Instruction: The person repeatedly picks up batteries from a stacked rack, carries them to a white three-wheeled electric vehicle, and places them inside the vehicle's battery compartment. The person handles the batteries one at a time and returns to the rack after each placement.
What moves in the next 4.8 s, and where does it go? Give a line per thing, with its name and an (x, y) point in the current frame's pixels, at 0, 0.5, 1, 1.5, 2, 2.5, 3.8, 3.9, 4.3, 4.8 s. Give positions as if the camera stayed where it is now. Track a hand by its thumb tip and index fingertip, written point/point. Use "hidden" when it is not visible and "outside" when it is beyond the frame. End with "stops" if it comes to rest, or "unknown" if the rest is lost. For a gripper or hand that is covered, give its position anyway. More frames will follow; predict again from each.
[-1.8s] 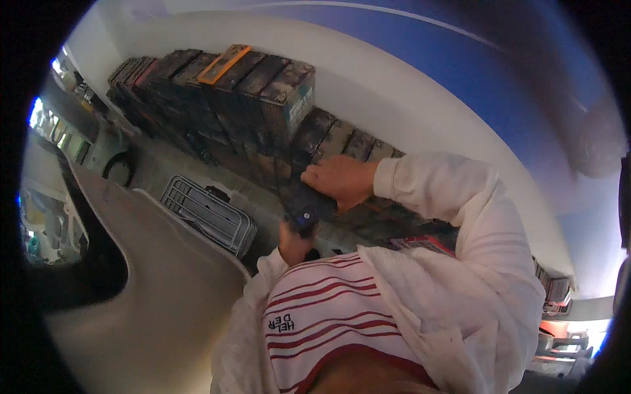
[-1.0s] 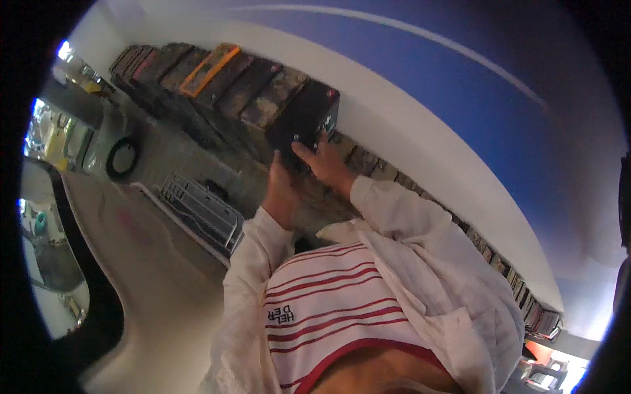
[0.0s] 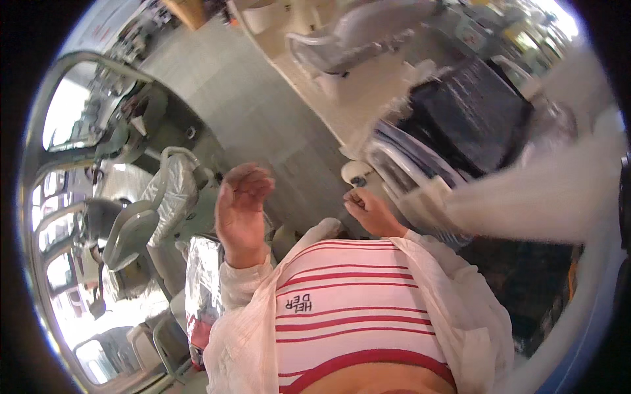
left hand: (222, 189)/(249, 170) (149, 155)/(156, 144) (139, 114)/(144, 108) (151, 32)/(156, 30) (154, 24)/(157, 25) outside outside outside outside outside
right hand: (350, 205)/(352, 201) (281, 109)/(284, 111) (201, 60)/(204, 62) (183, 33)/(185, 34) (181, 12)/(183, 13) outside outside outside outside outside

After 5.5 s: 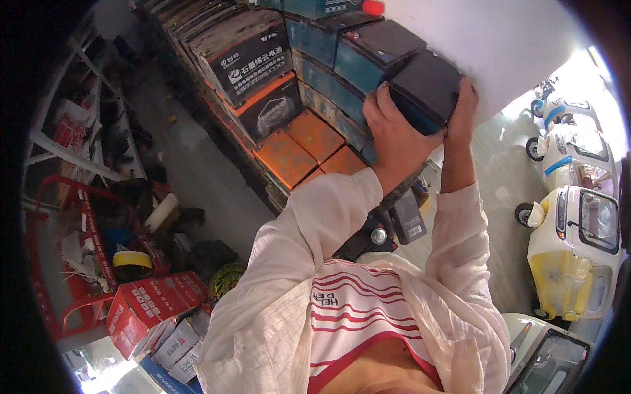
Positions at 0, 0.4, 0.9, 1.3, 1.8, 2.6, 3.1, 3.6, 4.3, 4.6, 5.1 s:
black and teal battery: (426, 91) (410, 90) (358, 237) (316, 202) (305, 129) (306, 115) (303, 117) (303, 117) (303, 112) (303, 112) (308, 119)
left hand: (436, 125)/(379, 83) (435, 125)/(368, 86) (346, 269)/(325, 193) (286, 225)/(278, 192) (279, 125)/(273, 115) (295, 136)/(291, 118) (235, 181)/(236, 174) (299, 162)/(278, 144) (322, 139)/(281, 124) (318, 138)/(280, 121) (206, 194)/(206, 184)
right hand: (462, 76)/(457, 75) (476, 94)/(460, 87) (400, 212)/(377, 211) (351, 189)/(336, 193) (339, 119)/(325, 119) (323, 146)/(327, 136) (383, 207)/(377, 201) (366, 212)/(364, 202) (324, 173)/(329, 149) (322, 177)/(328, 149) (404, 232)/(411, 213)

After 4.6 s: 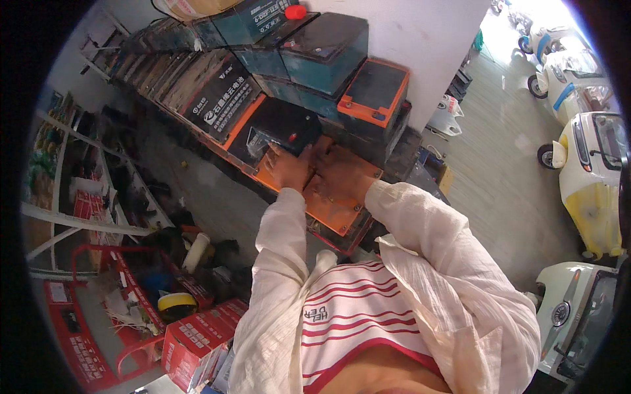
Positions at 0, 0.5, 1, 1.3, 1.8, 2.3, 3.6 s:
left hand: (309, 147)/(270, 142) (218, 227)/(218, 218) (357, 245)/(362, 227) (492, 260)/(493, 247) (530, 200)/(529, 196) (565, 135)/(562, 134) (517, 350)/(513, 345)
right hand: (322, 182)/(319, 155) (414, 213)/(416, 192) (495, 276)/(499, 262) (522, 307)/(523, 300) (551, 257)/(549, 252) (564, 203)/(560, 203) (529, 221)/(521, 218)

